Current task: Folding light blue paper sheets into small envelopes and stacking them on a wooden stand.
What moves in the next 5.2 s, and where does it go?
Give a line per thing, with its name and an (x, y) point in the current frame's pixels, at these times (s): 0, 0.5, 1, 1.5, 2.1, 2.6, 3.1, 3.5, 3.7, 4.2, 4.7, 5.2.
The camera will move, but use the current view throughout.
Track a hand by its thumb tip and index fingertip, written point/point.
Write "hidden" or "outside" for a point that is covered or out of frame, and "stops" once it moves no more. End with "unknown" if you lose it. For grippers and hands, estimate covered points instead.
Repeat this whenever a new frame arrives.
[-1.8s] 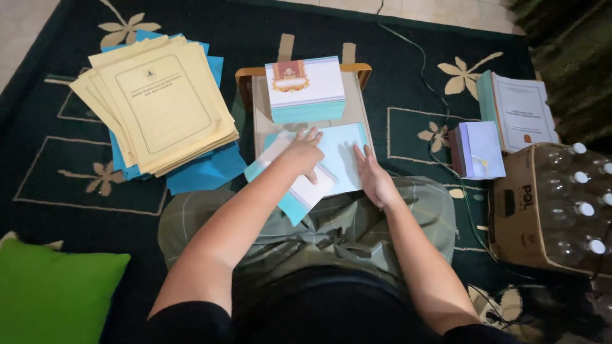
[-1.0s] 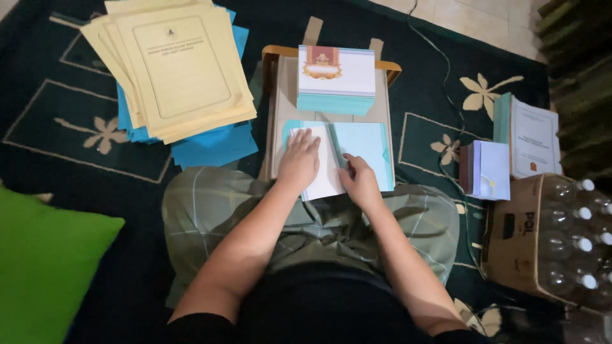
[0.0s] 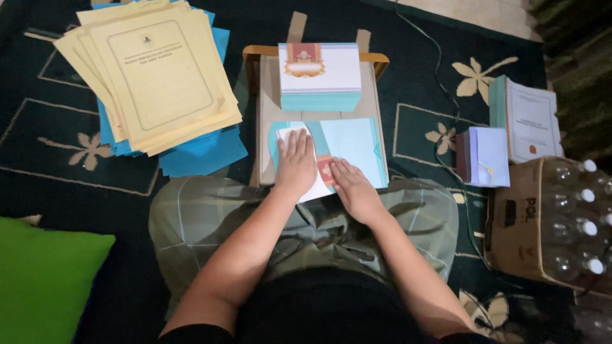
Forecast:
light blue and white printed envelope sheet: (306, 162) (324, 159) (322, 161) (312, 160) (310, 157) (323, 149) (334, 69) (322, 65) stops
light blue and white printed envelope sheet: (349, 145) (349, 145) (349, 145) (349, 145) (349, 145) (349, 145) (349, 145) (349, 145) (349, 145) (329, 137) (331, 142) (300, 149)
left hand: (313, 158)/(310, 138) (324, 158)/(340, 157) (323, 153)/(329, 154) (326, 157)/(322, 136) (319, 149)/(316, 130) (315, 168)/(323, 165) (303, 78)/(282, 46) (308, 98)/(300, 82) (308, 94)/(299, 83) (348, 191)/(353, 148) (349, 181)/(342, 156) (309, 131)/(293, 106)
right hand: (336, 184)/(331, 161) (358, 166)/(359, 151) (354, 169)/(361, 153) (331, 171)/(333, 156) (332, 178)/(333, 153) (369, 152)/(352, 144) (372, 90)/(377, 75) (350, 76)/(367, 61) (334, 85)/(358, 65) (384, 161)/(393, 149) (405, 144)/(382, 137) (333, 178)/(331, 159)

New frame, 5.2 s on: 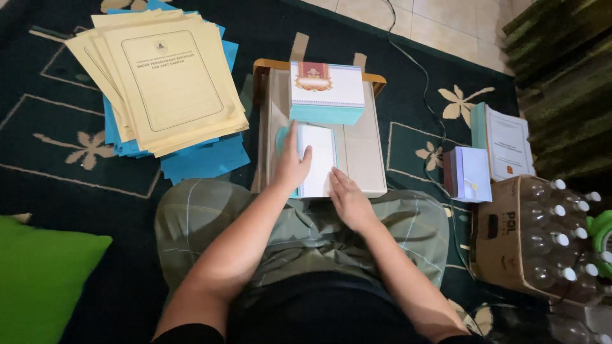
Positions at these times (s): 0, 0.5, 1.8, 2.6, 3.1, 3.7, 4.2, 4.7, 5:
light blue and white printed envelope sheet: (317, 161) (316, 164) (321, 159) (322, 157) (353, 154) (341, 147) stops
left hand: (311, 146)/(296, 122) (289, 152)/(292, 132) (311, 145)/(307, 147) (302, 137)/(309, 143) (309, 147)/(307, 151) (303, 161)/(312, 143) (316, 160)/(310, 140) (315, 161)/(320, 130) (329, 152)/(327, 147)
right hand: (332, 193)/(330, 175) (323, 204)/(334, 172) (338, 192)/(355, 158) (328, 193)/(345, 161) (364, 180)/(401, 159) (328, 162)/(329, 144) (321, 175)/(332, 156) (336, 175)/(345, 158) (359, 155)/(363, 154)

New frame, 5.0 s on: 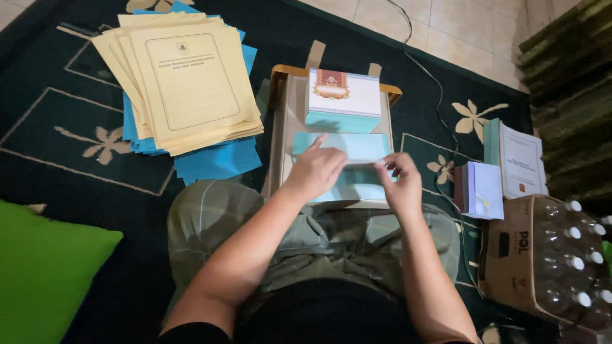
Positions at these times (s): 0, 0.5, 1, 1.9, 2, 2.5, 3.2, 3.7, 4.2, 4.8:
light blue and white printed envelope sheet: (352, 175) (332, 169) (321, 169) (322, 170) (322, 170) (319, 170) (321, 163) (355, 166) (353, 108) (347, 88)
left hand: (347, 162)/(345, 156) (316, 160)/(313, 125) (337, 172)/(331, 149) (333, 170)/(330, 152) (332, 171)/(330, 152) (330, 171)/(329, 151) (341, 187)/(343, 182) (319, 146)/(325, 142) (327, 107)/(315, 86) (330, 119)/(320, 96)
right hand: (376, 167)/(380, 165) (356, 182)/(362, 166) (344, 190)/(338, 172) (338, 190)/(339, 169) (337, 182)/(338, 162) (335, 184)/(338, 162) (356, 176)/(352, 157) (389, 168)/(388, 158) (383, 105)/(387, 99) (393, 115)/(403, 108)

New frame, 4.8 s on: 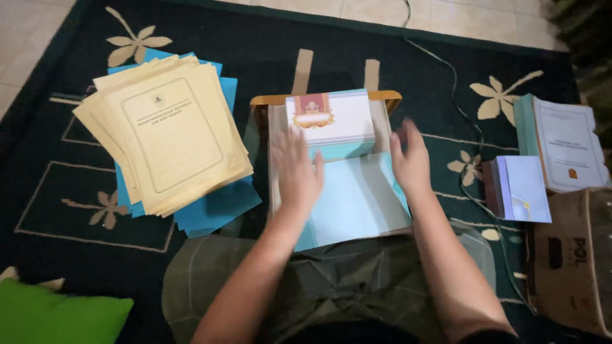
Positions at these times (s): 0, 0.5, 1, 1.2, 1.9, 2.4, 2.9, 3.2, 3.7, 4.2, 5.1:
light blue and white printed envelope sheet: (348, 201) (341, 183) (323, 175) (324, 179) (320, 180) (322, 175) (324, 178) (327, 179) (349, 152) (326, 178) (319, 182)
left hand: (318, 154)/(301, 132) (367, 234)/(363, 204) (326, 186)/(320, 174) (335, 201)/(334, 181) (331, 207)/(327, 183) (330, 208)/(326, 178) (332, 208)/(326, 180) (328, 205)/(318, 177) (325, 198)/(319, 192) (312, 197)/(305, 170) (330, 209)/(326, 184)
right hand: (392, 137)/(405, 123) (398, 215)/(408, 200) (360, 232)/(351, 214) (359, 231)/(351, 214) (334, 197)/(340, 172) (345, 211)/(355, 192) (346, 196)/(355, 190) (343, 200)/(355, 197) (382, 204)/(421, 176) (351, 208)/(357, 189) (333, 183)/(327, 159)

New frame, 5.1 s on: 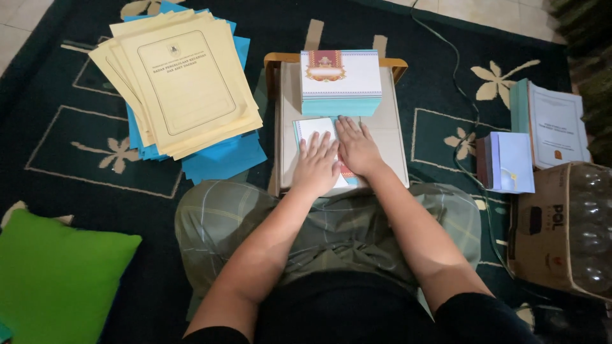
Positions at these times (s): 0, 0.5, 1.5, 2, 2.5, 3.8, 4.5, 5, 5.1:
light blue and white printed envelope sheet: (323, 154) (322, 153) (332, 155) (325, 154) (323, 155) (338, 153) (327, 171) (326, 161) (327, 162)
left hand: (339, 165)/(336, 142) (335, 159)/(333, 141) (337, 160)/(341, 163) (340, 157)/(341, 136) (338, 155)/(334, 137) (341, 155)/(318, 123) (322, 165)/(332, 145) (346, 178)/(341, 150) (345, 178)/(341, 152)
right hand: (342, 143)/(337, 121) (339, 179)/(349, 152) (364, 172)/(370, 158) (357, 178)/(350, 179) (346, 161)/(346, 150) (361, 167)/(361, 152) (358, 165)/(356, 158) (358, 160)/(359, 152) (356, 161)/(358, 152)

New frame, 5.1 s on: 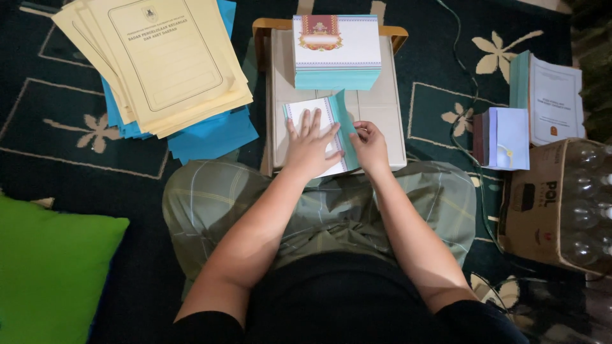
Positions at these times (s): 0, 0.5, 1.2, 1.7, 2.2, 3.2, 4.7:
left hand: (340, 153)/(336, 125) (329, 138)/(328, 120) (331, 146)/(323, 120) (326, 140)/(321, 118) (324, 139)/(319, 119) (325, 138)/(320, 115) (332, 142)/(348, 136)
right hand: (352, 135)/(354, 125) (339, 157)/(332, 140) (342, 147)/(329, 121) (338, 143)/(328, 117) (330, 138)/(324, 114) (340, 168)/(335, 136) (355, 153)/(360, 138)

